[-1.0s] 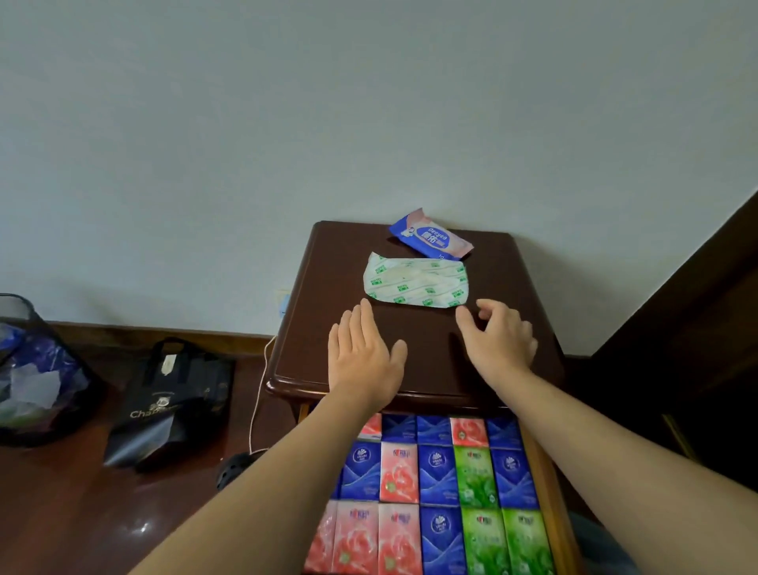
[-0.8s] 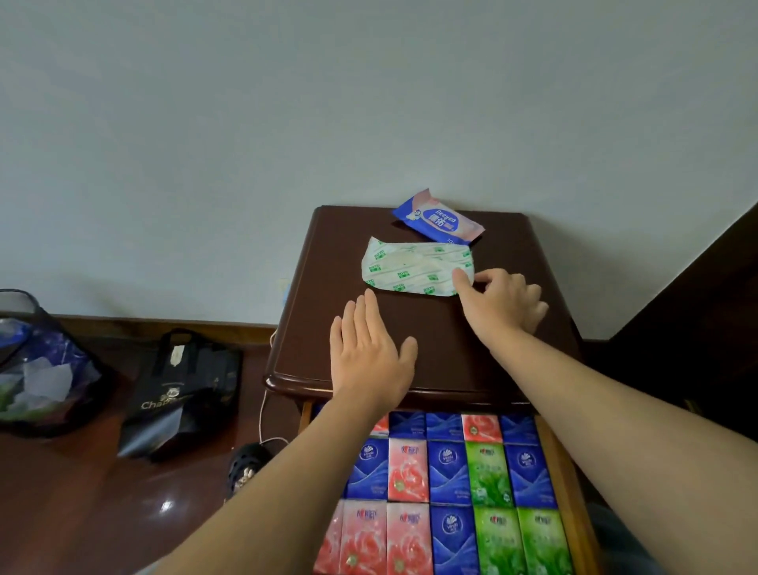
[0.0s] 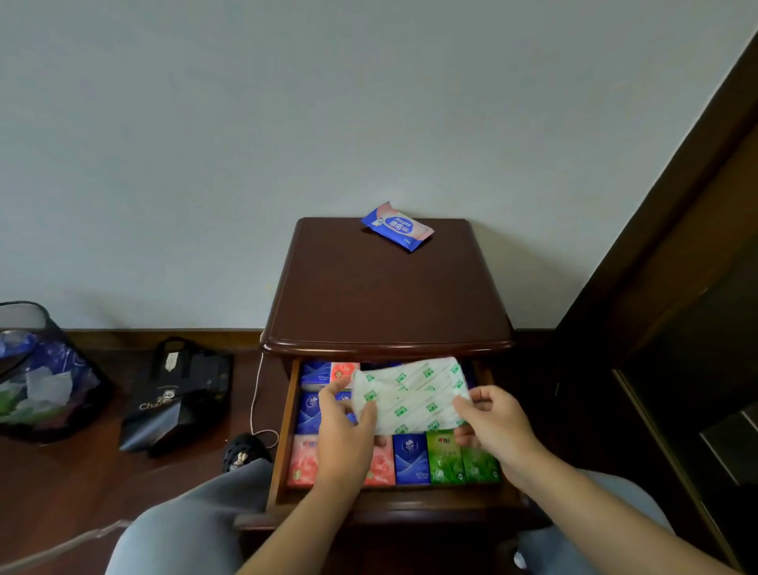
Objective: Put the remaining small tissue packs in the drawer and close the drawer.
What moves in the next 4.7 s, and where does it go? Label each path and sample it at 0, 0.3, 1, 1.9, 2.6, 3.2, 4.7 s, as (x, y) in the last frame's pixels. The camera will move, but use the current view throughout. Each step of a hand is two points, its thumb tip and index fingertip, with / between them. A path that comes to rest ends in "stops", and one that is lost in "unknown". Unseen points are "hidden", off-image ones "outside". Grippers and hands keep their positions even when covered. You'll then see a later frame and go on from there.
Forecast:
white and green tissue pack: (410, 396) (418, 389) (419, 371) stops
blue and pink wet wipes pack: (398, 226) (398, 226) (398, 226) (398, 226) (393, 225) (399, 363) (341, 446)
left hand: (372, 402)/(351, 381) (383, 415)/(367, 395) (400, 401)/(378, 363) (380, 320)/(366, 291) (373, 288)/(355, 264) (374, 353)/(360, 329) (322, 452)/(312, 427)
right hand: (456, 400)/(463, 401) (460, 401)/(466, 394) (459, 372)/(454, 369) (411, 312)/(423, 285) (386, 244)/(400, 226) (408, 403)/(411, 342) (347, 385)/(350, 359)

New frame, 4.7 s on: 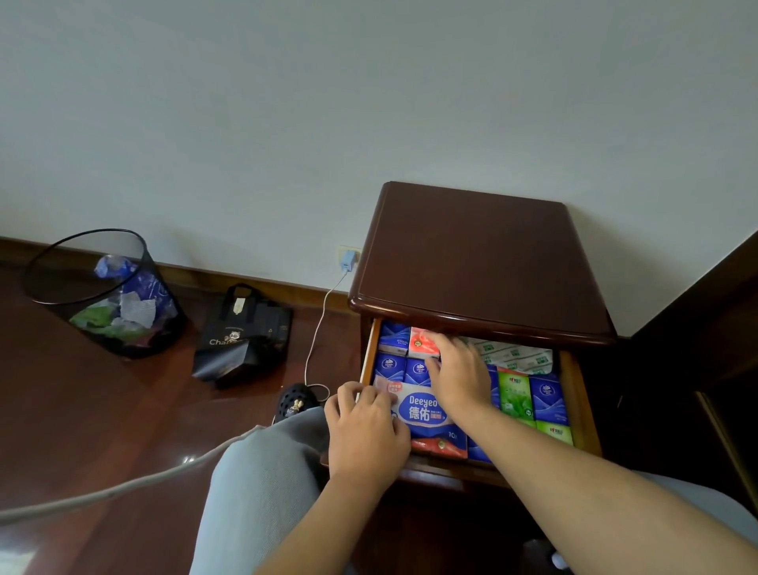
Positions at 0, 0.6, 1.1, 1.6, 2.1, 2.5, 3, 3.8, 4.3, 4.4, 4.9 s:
wooden drawer full of tissue packs: (468, 409) (468, 409) (469, 409) (472, 399) (472, 364) (472, 343) (471, 342) stops
wooden drawer with tissue box and packs: hidden hidden hidden hidden (452, 451) (452, 451) (452, 451) (447, 426) (450, 409) (450, 404) (452, 389)
left hand: (403, 412)/(392, 387) (456, 492)/(432, 447) (443, 495)/(444, 471) (444, 472)/(448, 465) (414, 431)/(435, 389) (405, 405)/(418, 344) (414, 399)/(423, 345) (411, 492)/(422, 466) (394, 475)/(406, 461) (392, 465)/(407, 448) (396, 426)/(408, 379)
right hand: (427, 353)/(432, 328) (516, 469)/(537, 462) (520, 509)/(536, 488) (523, 482)/(530, 462) (523, 435)/(530, 410) (514, 406)/(527, 366) (504, 404)/(515, 367) (505, 538)/(512, 510) (499, 477)/(520, 477) (501, 464)/(516, 467) (503, 435)/(507, 405)

